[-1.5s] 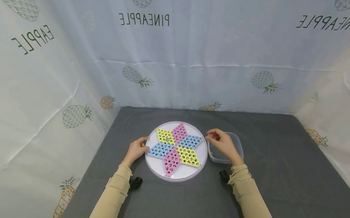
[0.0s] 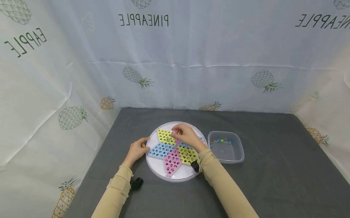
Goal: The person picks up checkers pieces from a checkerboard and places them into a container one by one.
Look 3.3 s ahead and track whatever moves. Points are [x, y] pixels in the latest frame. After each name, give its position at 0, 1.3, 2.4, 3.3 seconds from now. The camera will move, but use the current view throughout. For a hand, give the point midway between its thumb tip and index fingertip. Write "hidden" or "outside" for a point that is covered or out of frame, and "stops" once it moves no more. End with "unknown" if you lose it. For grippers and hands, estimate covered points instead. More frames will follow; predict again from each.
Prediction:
small clear glass marble: [167, 140] [168, 140] [174, 138] [209, 139]
right hand: [171, 134] [167, 142] [174, 140] [209, 140]

